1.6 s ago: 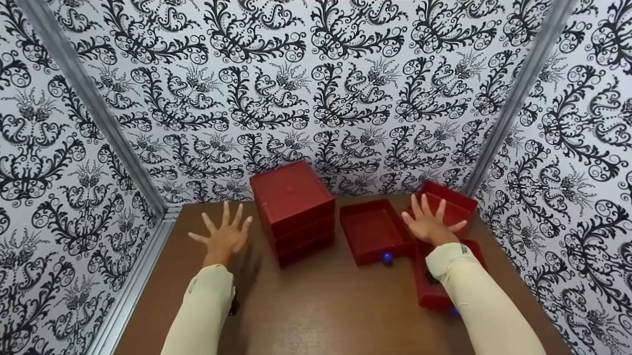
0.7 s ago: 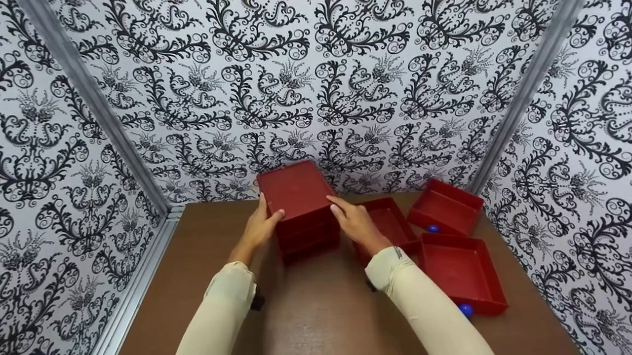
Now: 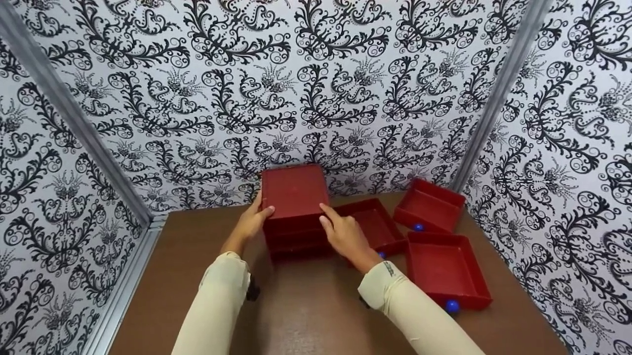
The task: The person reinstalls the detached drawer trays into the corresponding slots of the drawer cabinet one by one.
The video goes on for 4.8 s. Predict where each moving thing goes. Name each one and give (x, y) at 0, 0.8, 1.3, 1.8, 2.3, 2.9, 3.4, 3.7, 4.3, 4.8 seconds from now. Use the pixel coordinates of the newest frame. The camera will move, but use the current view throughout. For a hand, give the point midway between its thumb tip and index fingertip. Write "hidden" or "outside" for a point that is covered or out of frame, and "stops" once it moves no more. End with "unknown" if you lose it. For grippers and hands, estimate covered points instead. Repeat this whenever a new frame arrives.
red drawer tray with blue knob: (374, 227) (374, 227) (365, 232) (365, 245) (349, 285) (305, 296) (304, 281) (303, 277) (299, 276) (299, 272)
right hand: (322, 214) (362, 250) (373, 257) (368, 272) (350, 311) (301, 321) (301, 304) (310, 296) (332, 295) (330, 286)

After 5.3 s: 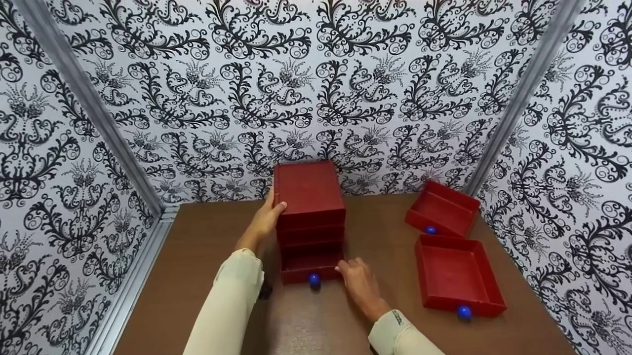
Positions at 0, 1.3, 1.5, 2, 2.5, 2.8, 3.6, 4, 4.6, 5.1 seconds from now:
red drawer tray with blue knob: (312, 264) (311, 260) (311, 259) (311, 249) stops
red drawer tray with blue knob: (459, 274) (459, 274) (459, 274) (459, 274) (459, 274) (459, 274) (419, 271) (355, 281) (314, 277) (315, 276)
right hand: (341, 272) (315, 271) (315, 269) (316, 260) (385, 281) (446, 305) (417, 308) (355, 324) (312, 318) (311, 313)

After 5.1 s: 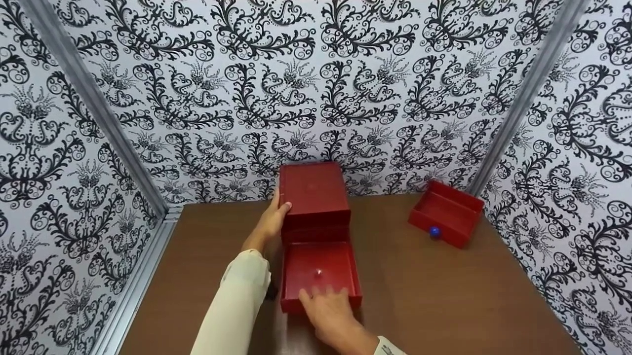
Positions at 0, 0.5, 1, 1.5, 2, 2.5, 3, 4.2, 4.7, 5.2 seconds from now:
red drawer tray with blue knob: (320, 276) (318, 263) (318, 264) (316, 253) (315, 244) (315, 245) (315, 239) stops
right hand: (316, 313) (309, 286) (345, 281) (343, 258) (330, 245) (319, 250) (319, 249) (445, 244) (459, 237) (451, 247)

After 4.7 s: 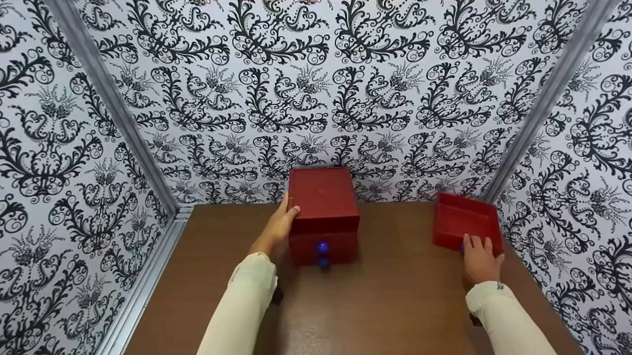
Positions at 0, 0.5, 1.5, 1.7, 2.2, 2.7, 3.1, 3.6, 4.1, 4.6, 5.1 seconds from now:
red drawer tray with blue knob: (466, 224) (467, 232) (419, 251) (414, 258) (391, 271) (341, 278) (334, 274) (330, 263) (323, 250) stops
right hand: (471, 248) (461, 258) (414, 289) (409, 299) (389, 317) (349, 318) (341, 320) (335, 299) (318, 274) (355, 271) (353, 258)

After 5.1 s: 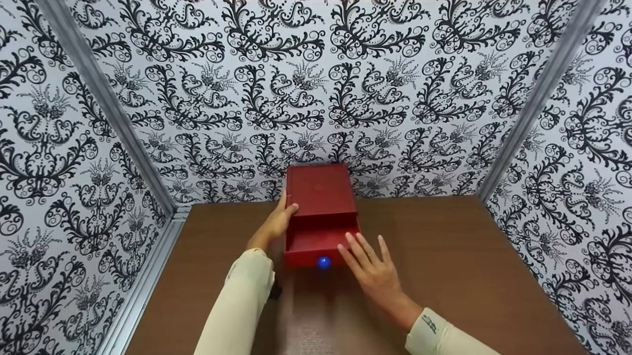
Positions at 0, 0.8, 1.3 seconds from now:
right hand: (352, 253) (348, 229) unknown

